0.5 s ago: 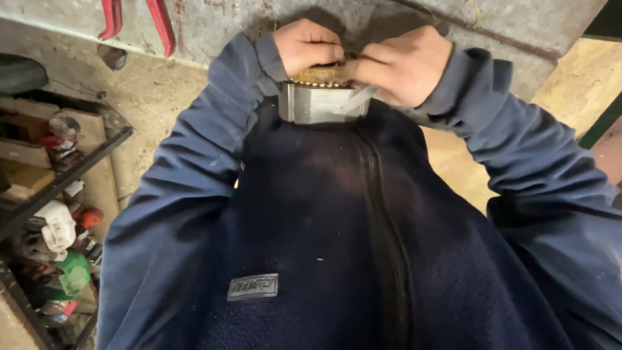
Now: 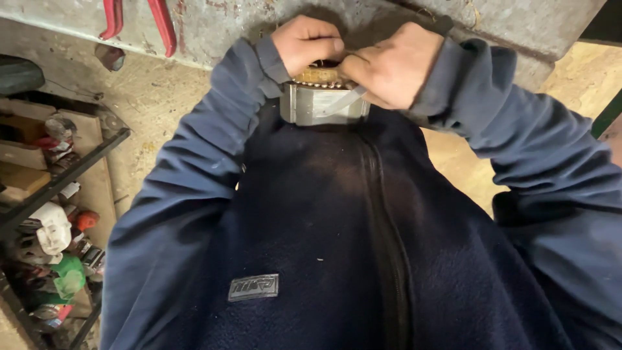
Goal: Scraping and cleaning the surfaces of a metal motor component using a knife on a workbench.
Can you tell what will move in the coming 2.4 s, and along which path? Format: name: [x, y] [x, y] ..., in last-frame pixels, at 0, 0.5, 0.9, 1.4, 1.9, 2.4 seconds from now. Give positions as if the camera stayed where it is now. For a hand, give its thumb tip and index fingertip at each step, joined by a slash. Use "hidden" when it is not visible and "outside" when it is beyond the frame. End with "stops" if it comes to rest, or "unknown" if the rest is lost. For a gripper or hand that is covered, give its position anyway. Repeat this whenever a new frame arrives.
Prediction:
metal motor stator with copper windings: [325, 96] [348, 84] [382, 88] [402, 99] [389, 100] [387, 89]
knife with steel blade: [356, 96] [387, 82] [410, 72] [436, 60] [552, 38] [526, 28]
left hand: [339, 52]/[342, 58] [312, 53]/[318, 35] [363, 73]/[372, 58] [422, 82]/[432, 75] [394, 92]/[403, 88] [235, 95]/[236, 93]
right hand: [363, 85]/[355, 65] [480, 39]/[472, 48] [447, 64]/[453, 59] [432, 83]/[441, 70] [521, 47]/[519, 53] [498, 44]/[506, 46]

